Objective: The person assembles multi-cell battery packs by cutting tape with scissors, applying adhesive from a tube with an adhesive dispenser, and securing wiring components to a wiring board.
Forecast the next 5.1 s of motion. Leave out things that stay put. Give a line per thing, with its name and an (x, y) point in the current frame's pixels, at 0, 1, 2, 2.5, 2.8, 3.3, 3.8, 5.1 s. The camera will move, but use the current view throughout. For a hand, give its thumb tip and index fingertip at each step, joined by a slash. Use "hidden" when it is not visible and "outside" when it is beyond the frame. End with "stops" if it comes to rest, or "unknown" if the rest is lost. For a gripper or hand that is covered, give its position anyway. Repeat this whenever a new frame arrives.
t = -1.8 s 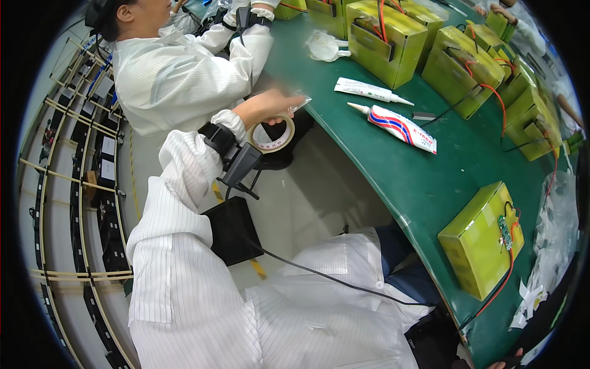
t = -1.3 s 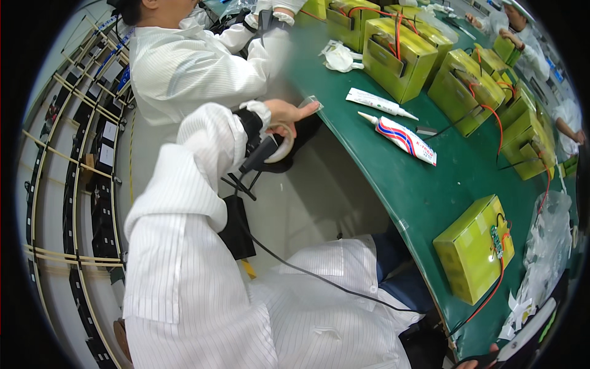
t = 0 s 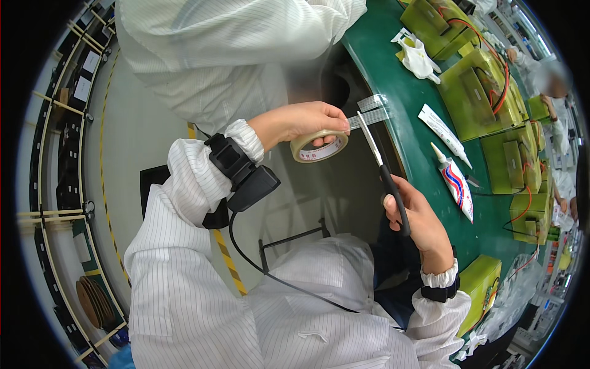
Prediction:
roll of clear tape: (319, 146) (348, 152) (315, 162) (318, 162) (278, 165) (337, 175) (341, 168) (321, 172)
black-handled scissors: (384, 173) (380, 264) (392, 215) (387, 188) (381, 191) (333, 262) (349, 279) (386, 205)
left hand: (348, 127)/(345, 134) (389, 126)/(376, 141) (349, 138)/(343, 156) (352, 140)/(347, 155) (318, 152)/(310, 164) (379, 141)/(365, 164) (395, 138)/(365, 164) (358, 156)/(345, 170)
right hand: (383, 195)/(382, 181) (370, 304)/(376, 259) (385, 244)/(381, 225) (383, 206)/(381, 208) (373, 211)/(376, 213) (328, 299)/(337, 267) (345, 320)/(354, 290) (380, 224)/(384, 222)

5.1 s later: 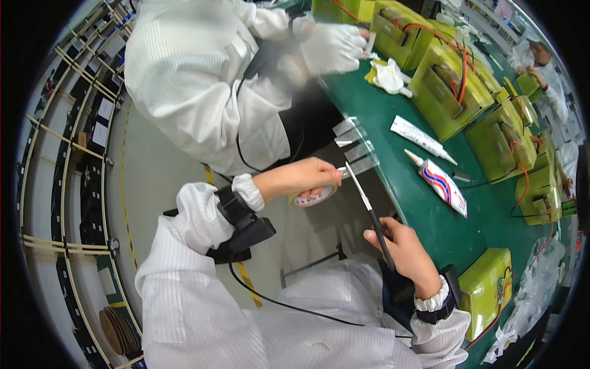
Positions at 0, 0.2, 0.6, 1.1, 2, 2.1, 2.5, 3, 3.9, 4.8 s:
roll of clear tape: (313, 195) (288, 200) (310, 192) (346, 193) (333, 202) (333, 199) (319, 211) (318, 206) (285, 209) (312, 140)
black-handled scissors: (372, 214) (370, 214) (341, 272) (371, 299) (391, 299) (395, 295) (393, 268) (385, 241) (374, 232) (339, 278)
left hand: (342, 175)/(335, 190) (316, 187)/(310, 200) (335, 170)/(334, 182) (378, 162)/(368, 176) (365, 174)/(355, 196) (360, 177)/(360, 190) (349, 187)/(341, 204) (341, 189)/(338, 195) (308, 185)/(305, 192) (344, 112)/(331, 128)
right hand: (366, 232)/(375, 231) (364, 232)/(374, 231) (335, 309)/(348, 280) (364, 335)/(368, 303) (384, 337)/(385, 300) (387, 333)/(388, 295) (382, 306)/(389, 270) (378, 273)/(387, 252) (366, 258)/(371, 248) (336, 314)/(340, 281)

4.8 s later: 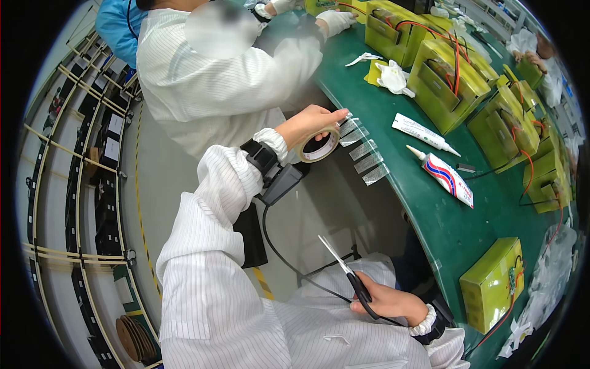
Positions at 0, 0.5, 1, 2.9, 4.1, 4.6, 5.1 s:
roll of clear tape: (318, 143) (314, 153) (309, 155) (317, 183) (337, 219) (346, 222) (353, 225)
black-handled scissors: (350, 275) (390, 234) (355, 163) (403, 173) (405, 155) (394, 152) (408, 151)
left hand: (347, 114)/(336, 130) (336, 121)/(332, 147) (327, 135)/(330, 142) (323, 194)/(330, 176) (373, 202)/(371, 204) (381, 192)/(370, 193) (375, 199)/(367, 198)
right hand: (348, 309)/(351, 278) (381, 286)/(385, 234) (351, 166)/(362, 193) (364, 197)/(388, 176) (397, 184)/(416, 160) (400, 174)/(409, 152) (396, 171)/(423, 156)

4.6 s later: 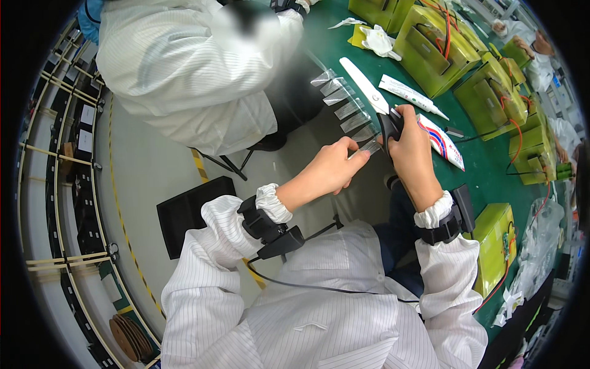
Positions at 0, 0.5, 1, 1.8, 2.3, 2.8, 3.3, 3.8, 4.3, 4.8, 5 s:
roll of clear tape: (333, 187) (340, 190) (330, 188) (331, 186) (331, 185) (327, 181) (288, 131) (297, 104) (305, 105) (294, 118) (294, 119)
black-handled scissors: (382, 113) (397, 112) (408, 204) (390, 205) (392, 198) (391, 199) (345, 256) (343, 264) (343, 270) (386, 190) (354, 131)
left hand: (370, 153)/(357, 155) (363, 161)/(353, 162) (355, 164)/(357, 173) (353, 161)/(353, 175) (354, 161)/(353, 174) (350, 165)/(348, 176) (308, 102)/(309, 115) (324, 73)/(315, 90) (334, 73)/(319, 90) (307, 92)/(312, 102) (309, 93)/(312, 101)
right hand: (389, 136)/(398, 113) (384, 132)/(412, 117) (399, 236)/(401, 194) (385, 229)/(390, 225) (385, 216)/(395, 225) (383, 217)/(401, 229) (348, 285)/(358, 250) (346, 292)/(352, 259) (345, 298)/(350, 268) (375, 226)/(375, 199) (347, 143)/(366, 173)

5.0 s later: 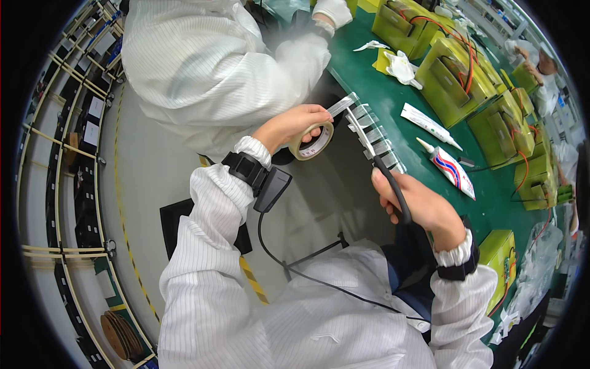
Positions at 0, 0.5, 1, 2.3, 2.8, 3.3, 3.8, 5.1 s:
roll of clear tape: (312, 140) (309, 141) (277, 152) (312, 122) (298, 124) (298, 122) (251, 159) (369, 199)
black-handled scissors: (377, 161) (356, 136) (355, 142) (371, 250) (352, 138) (340, 124) (311, 176) (435, 272)
left hand: (328, 115)/(330, 123) (329, 117)/(329, 124) (301, 133)/(298, 140) (331, 95)/(328, 111) (320, 101)/(317, 110) (320, 101)/(317, 108) (270, 139)/(268, 146) (396, 176)/(372, 190)
right hand: (371, 173)/(383, 201) (349, 140)/(370, 174) (345, 147)/(367, 176) (385, 273)/(370, 280) (347, 143)/(354, 177) (332, 128)/(346, 159) (305, 190)/(320, 200) (447, 301)/(417, 269)

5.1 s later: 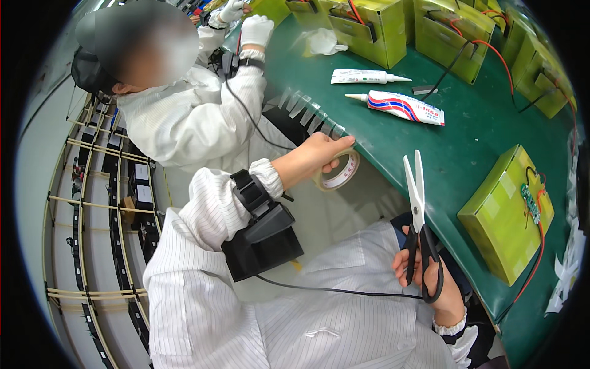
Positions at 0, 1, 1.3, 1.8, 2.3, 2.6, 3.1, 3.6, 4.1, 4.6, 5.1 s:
roll of clear tape: (336, 170) (321, 193) (321, 194) (295, 215) (343, 192) (337, 192) (329, 204) (325, 202) (312, 213) (351, 207) (358, 197)
black-handled scissors: (419, 227) (373, 207) (365, 197) (353, 257) (393, 270) (397, 270) (401, 244) (376, 207) (365, 226) (440, 285) (425, 289)
left hand: (354, 139)/(339, 161) (332, 167)/(340, 175) (332, 167)/(339, 177) (310, 188)/(316, 201) (360, 150)/(361, 171) (361, 148)/(354, 183) (340, 176)/(349, 185) (338, 175)/(346, 187) (327, 196)/(332, 200) (365, 174)/(370, 182) (370, 158)/(371, 169)
right hand: (433, 263)/(406, 229) (360, 240)/(385, 220) (356, 222)/(375, 213) (350, 285)/(370, 262) (387, 301)/(392, 278) (391, 303)/(394, 276) (392, 285)/(406, 247) (362, 242)/(387, 219) (361, 251)/(378, 242) (425, 335)/(426, 280) (408, 338)/(419, 279)

